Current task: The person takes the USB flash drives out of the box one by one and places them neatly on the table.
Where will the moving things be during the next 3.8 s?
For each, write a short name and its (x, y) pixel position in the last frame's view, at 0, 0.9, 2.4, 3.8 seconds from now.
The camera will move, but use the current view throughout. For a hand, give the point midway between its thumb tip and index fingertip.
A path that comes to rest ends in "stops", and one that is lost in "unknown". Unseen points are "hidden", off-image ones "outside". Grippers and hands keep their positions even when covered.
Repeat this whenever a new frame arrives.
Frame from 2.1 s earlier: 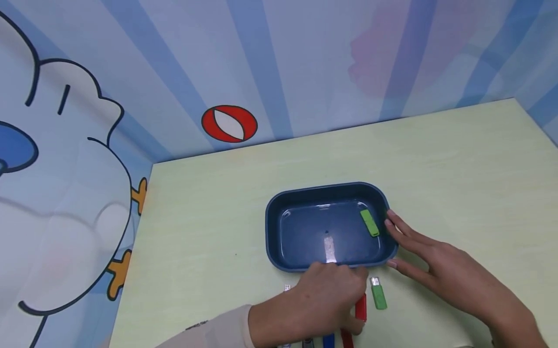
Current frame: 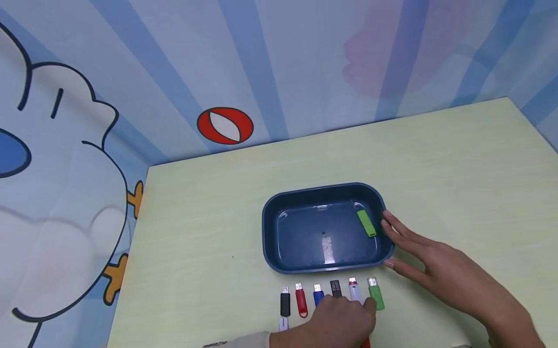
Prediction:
left hand: (366, 322) (366, 316) (367, 240) (365, 206)

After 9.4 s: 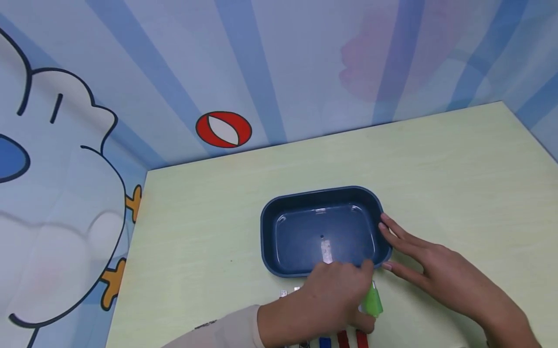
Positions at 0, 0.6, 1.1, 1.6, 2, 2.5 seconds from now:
green USB flash drive: (370, 301) (374, 315) (377, 330) (386, 345) hidden hidden
left hand: (367, 288) (369, 303) (373, 311) (373, 321) (379, 330) (381, 331)

